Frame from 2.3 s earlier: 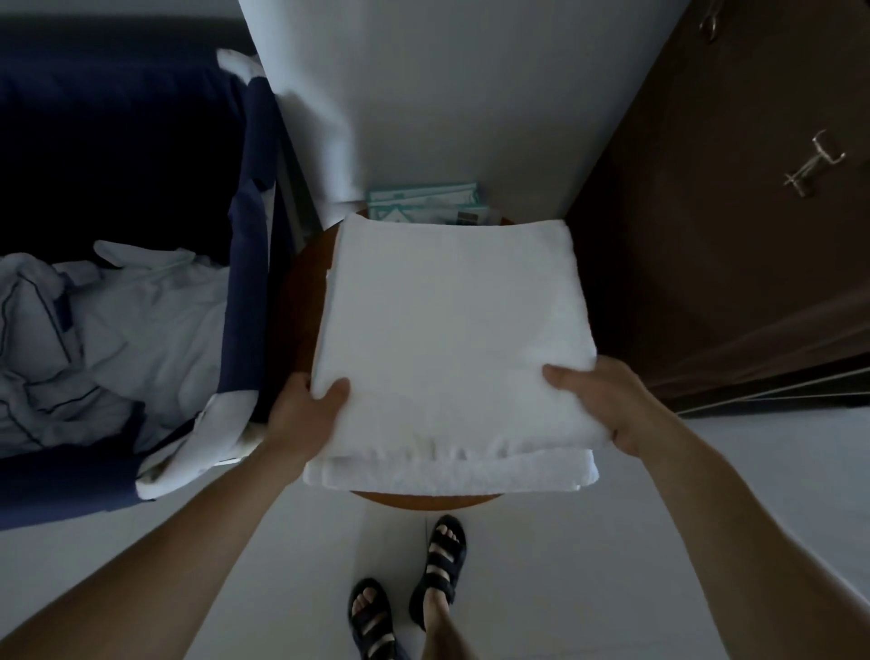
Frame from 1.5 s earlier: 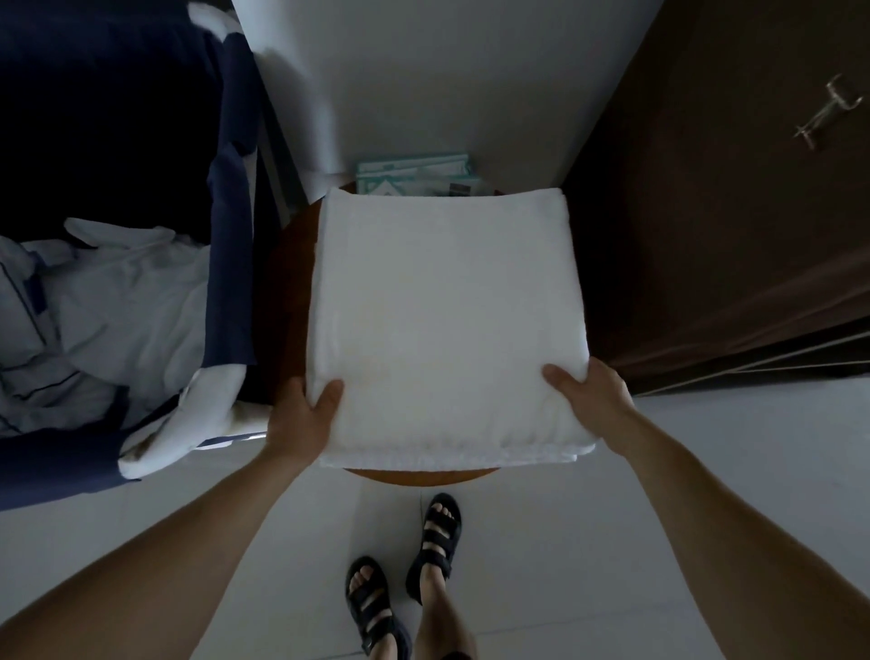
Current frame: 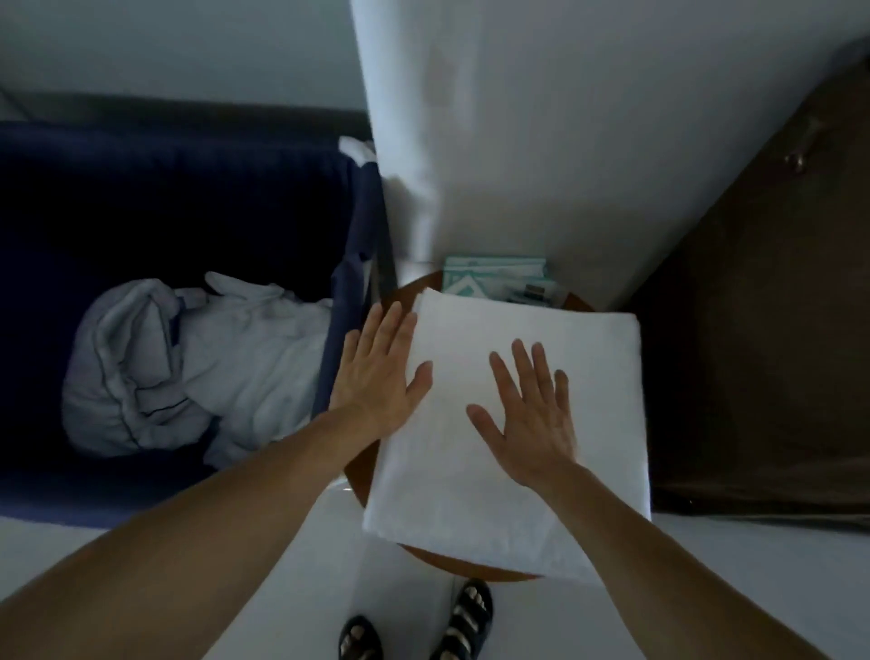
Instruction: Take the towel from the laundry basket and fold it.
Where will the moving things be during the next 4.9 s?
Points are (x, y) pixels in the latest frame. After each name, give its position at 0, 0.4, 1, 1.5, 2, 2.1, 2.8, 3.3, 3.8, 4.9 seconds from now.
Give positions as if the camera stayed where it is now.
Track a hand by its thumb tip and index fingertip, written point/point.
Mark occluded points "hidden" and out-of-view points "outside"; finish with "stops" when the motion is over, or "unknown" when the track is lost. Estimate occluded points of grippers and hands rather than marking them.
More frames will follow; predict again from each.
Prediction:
white towel: (279, 381) (279, 381) (279, 381) (249, 375) (109, 193) (101, 156) outside (620, 75) (590, 396) (586, 434)
left hand: (431, 355)/(410, 305) (201, 310)/(175, 273) (206, 329)/(214, 314) (195, 339)/(224, 308) (133, 170)/(111, 79) (67, 58)/outside unknown
right hand: (475, 400)/(497, 347) (246, 316)/(267, 260) (263, 399)/(306, 351) (250, 359)/(259, 358) (118, 87)/(130, 66) outside outside outside (610, 365)/(639, 325) (810, 164)/(819, 128)

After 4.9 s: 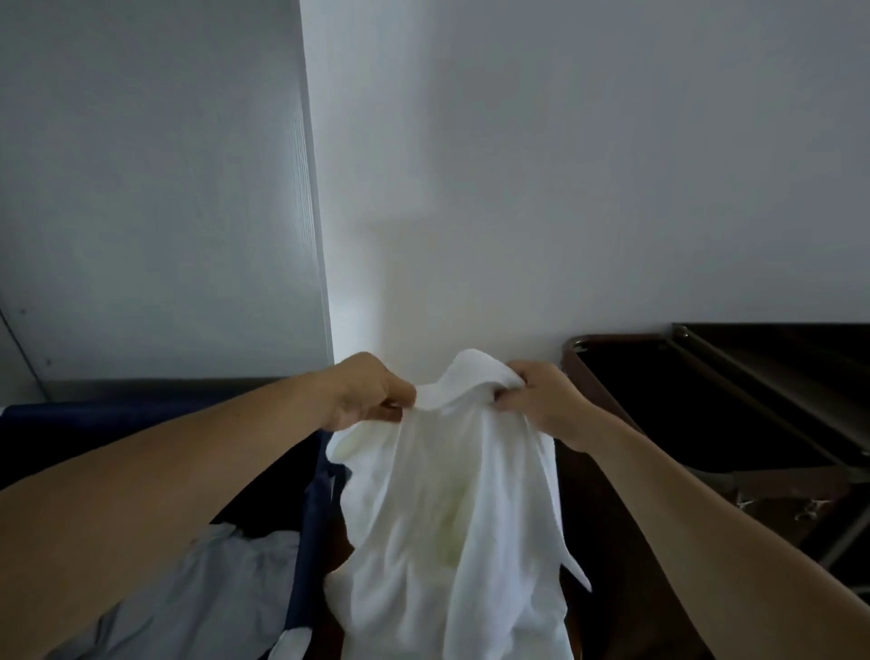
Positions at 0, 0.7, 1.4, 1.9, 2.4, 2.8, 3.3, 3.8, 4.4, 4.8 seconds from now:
white towel: (455, 510) (466, 513) (486, 456) (465, 476) (458, 455) (457, 485) (456, 487) (455, 495) stops
left hand: (409, 411)/(413, 407) (454, 327)/(455, 320) (384, 288)/(388, 292) (447, 354)/(445, 357) (431, 292)/(429, 292) (411, 434)/(404, 388) (417, 348)/(410, 359) (451, 397)/(451, 397) (481, 394)/(477, 416) (461, 379)/(458, 393)
right hand: (493, 406)/(489, 397) (461, 387)/(474, 379) (527, 367)/(522, 366) (475, 367)/(485, 352) (479, 416)/(500, 398) (513, 379)/(511, 375) (518, 413)/(527, 404) (507, 416)/(512, 395) (526, 388)/(519, 381) (520, 379)/(516, 397)

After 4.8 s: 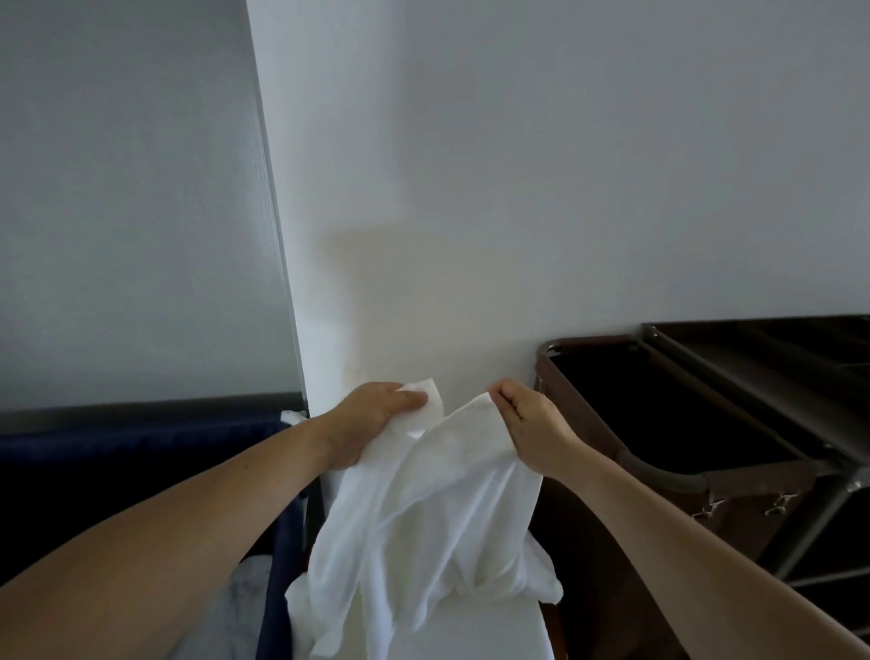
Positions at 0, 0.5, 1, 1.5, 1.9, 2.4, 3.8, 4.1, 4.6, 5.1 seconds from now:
white towel: (428, 517) (425, 528) (423, 540) (433, 523) (442, 524) (436, 526) (468, 467) (469, 466) (462, 469) (476, 468)
left hand: (427, 394)/(425, 410) (391, 360)/(396, 385) (389, 383)/(386, 384) (419, 360)/(417, 377) (441, 363)/(459, 377) (444, 372)/(451, 386) (371, 421)/(392, 388) (376, 432)/(360, 446) (360, 444)/(354, 448) (383, 444)/(370, 464)
right hand: (489, 391)/(484, 411) (456, 466)/(473, 453) (475, 394)/(474, 404) (472, 377)/(482, 393) (454, 343)/(458, 351) (443, 356)/(445, 345) (593, 218)/(610, 245) (585, 219)/(599, 253) (580, 220)/(579, 239) (588, 227)/(588, 249)

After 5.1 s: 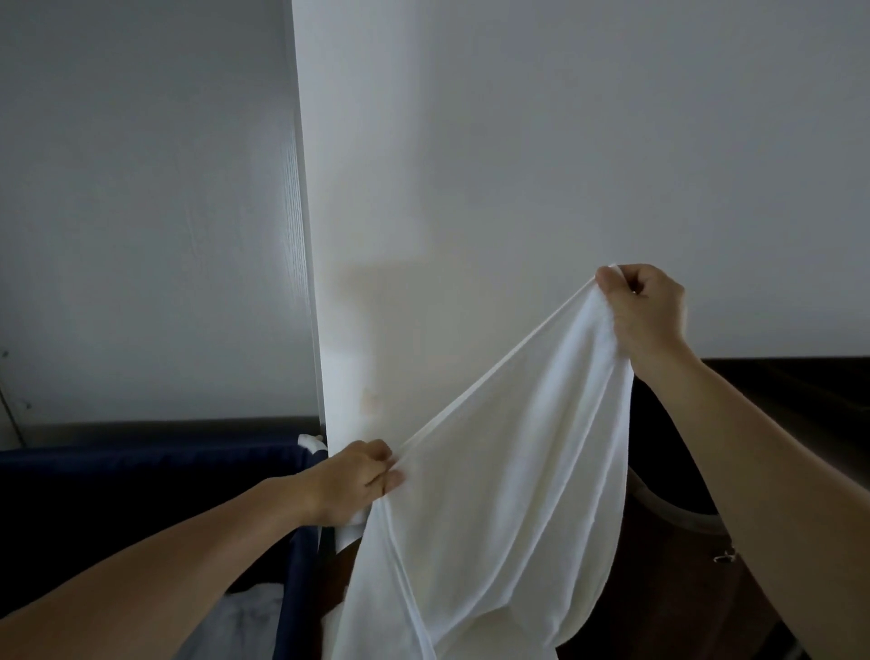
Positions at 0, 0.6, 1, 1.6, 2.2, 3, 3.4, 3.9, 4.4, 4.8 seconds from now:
white towel: (496, 497) (498, 492) (467, 522) (453, 529) (471, 491) (467, 485) (477, 492) (501, 535) (483, 531) (464, 387)
left hand: (406, 470)/(392, 490) (393, 443)/(392, 401) (464, 364)/(463, 369) (440, 366)/(435, 374) (365, 423)/(361, 433) (290, 394)/(295, 407) (339, 361)/(339, 371) (466, 386)/(476, 404) (454, 383)/(478, 379) (478, 171)/(481, 176)
right hand: (606, 269)/(606, 289) (641, 277)/(641, 298) (480, 357)/(484, 357) (464, 364)/(475, 378) (542, 285)/(557, 290) (602, 287)/(613, 296) (591, 307)/(600, 326) (491, 377)/(495, 405) (524, 379)/(494, 365) (483, 310)/(493, 241)

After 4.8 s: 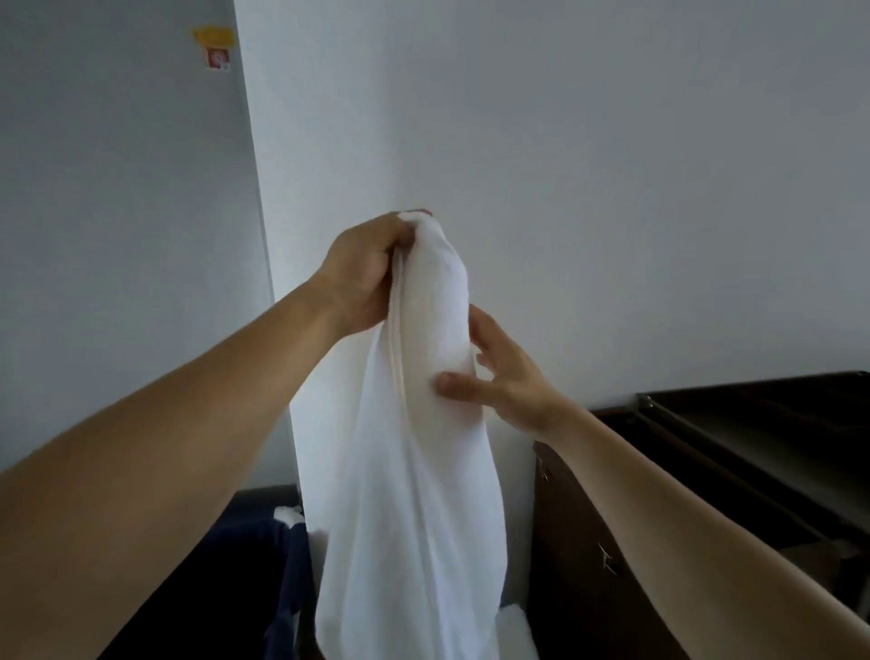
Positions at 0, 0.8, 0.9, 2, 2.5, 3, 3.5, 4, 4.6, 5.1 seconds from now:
white towel: (421, 463) (387, 500) (383, 507) (364, 517) (379, 494) (402, 441) (407, 449) (430, 482) (438, 386) (425, 628)
left hand: (419, 244)/(420, 249) (333, 295)/(352, 277) (321, 304)/(340, 285) (308, 319)/(325, 303) (269, 306)/(286, 300) (225, 237)/(229, 237) (220, 236)/(220, 232) (269, 282)/(270, 285) (270, 215)/(265, 216) (208, 505)/(216, 491)
right hand: (433, 381)/(443, 306) (493, 495)/(489, 427) (491, 500)/(489, 453) (480, 526)/(479, 504) (534, 424)/(560, 423) (540, 229)/(546, 235) (572, 213)/(573, 222) (571, 263)/(574, 271) (582, 216)/(587, 222) (628, 459)/(628, 468)

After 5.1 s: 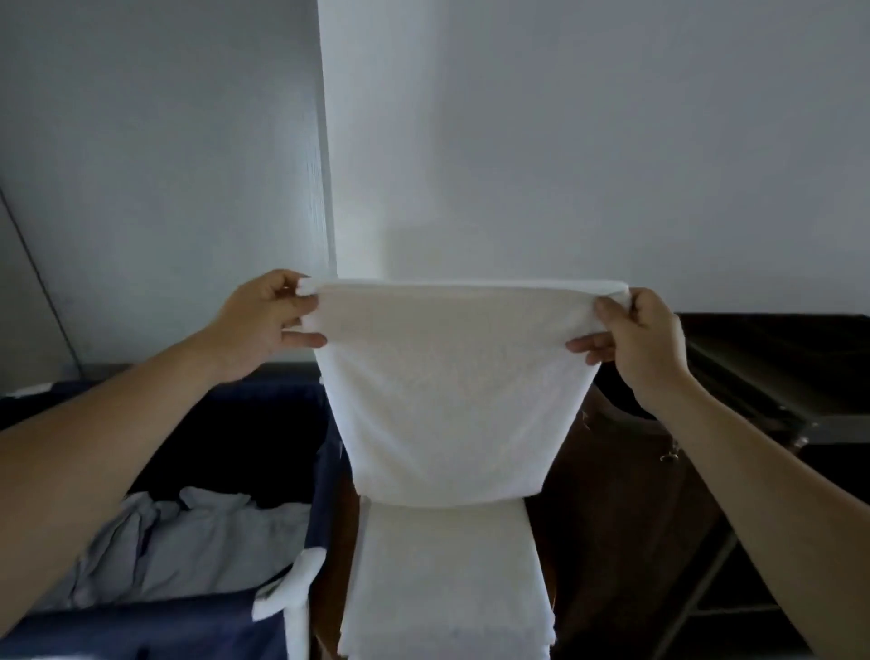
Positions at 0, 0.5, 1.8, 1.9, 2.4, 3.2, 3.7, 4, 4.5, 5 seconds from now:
white towel: (451, 388) (443, 589) (455, 557) (455, 554) (456, 544) (456, 539) (452, 545) (455, 534) (456, 544) (455, 549)
left hand: (316, 303)/(320, 297) (305, 537)/(314, 522) (390, 495)/(382, 502) (388, 498)/(381, 500) (391, 499)/(384, 495) (392, 498)/(385, 495) (387, 492)/(379, 496) (389, 484)/(387, 487) (392, 469)/(380, 465) (390, 543)/(364, 554)
right hand: (601, 299)/(601, 306) (590, 512)/(595, 521) (515, 485)/(517, 481) (519, 481)/(519, 481) (503, 472)/(510, 473) (505, 443)/(505, 450) (518, 477)/(530, 485) (516, 490)/(519, 495) (515, 473)/(522, 478) (512, 519)/(536, 520)

